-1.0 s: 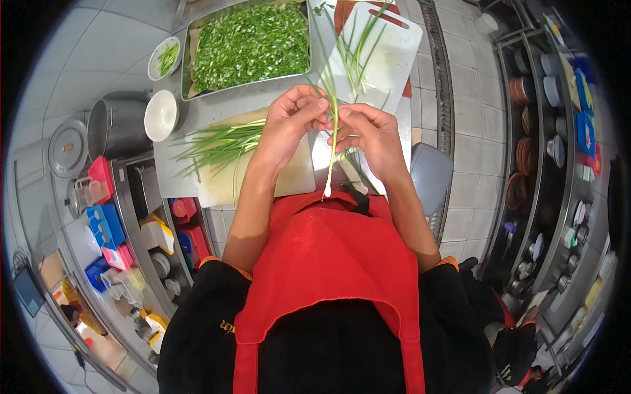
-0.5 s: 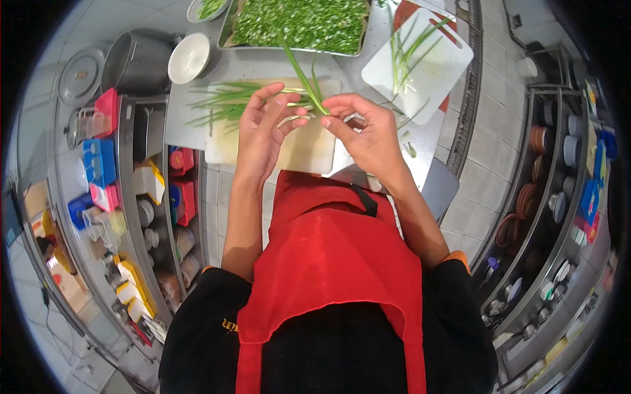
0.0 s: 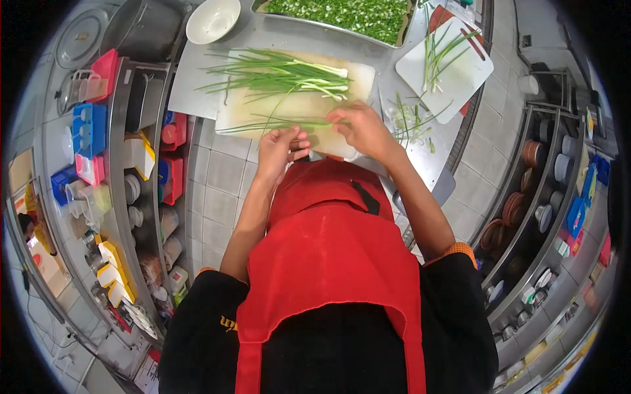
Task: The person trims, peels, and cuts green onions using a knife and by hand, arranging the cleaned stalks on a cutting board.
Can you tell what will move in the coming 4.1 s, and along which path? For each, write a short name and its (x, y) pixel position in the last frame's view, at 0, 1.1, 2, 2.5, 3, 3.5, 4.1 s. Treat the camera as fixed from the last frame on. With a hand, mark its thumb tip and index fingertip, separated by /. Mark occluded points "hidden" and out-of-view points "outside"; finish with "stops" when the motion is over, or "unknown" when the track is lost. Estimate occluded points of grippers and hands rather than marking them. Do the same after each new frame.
single green onion stalk: (296, 124) (311, 123) (307, 126) (304, 125) (303, 126) (309, 119) (317, 115)
kitchen knife with pale handle: (410, 161) (410, 161) (399, 116) (316, 157) (310, 160) (324, 171) (340, 151)
left hand: (298, 126)/(299, 130) (303, 132)/(306, 125) (298, 134)/(299, 130) (301, 134)/(301, 130) (299, 134)/(299, 129) (301, 133)/(303, 123) (311, 124)/(312, 114)
right hand: (336, 129)/(331, 118) (395, 143)/(402, 140) (426, 98)/(426, 96) (325, 170)/(332, 168) (315, 178)/(323, 179) (325, 190)/(332, 192) (341, 167)/(349, 171)

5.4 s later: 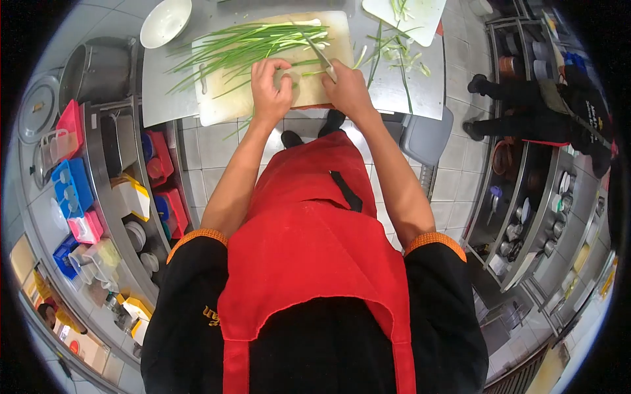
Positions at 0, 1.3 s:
single green onion stalk: (295, 65) (265, 74)
kitchen knife with pale handle: (322, 58) (388, 18)
left hand: (288, 76)/(288, 69) (307, 76)/(310, 73)
right hand: (326, 75)/(330, 67) (378, 41)/(381, 40)

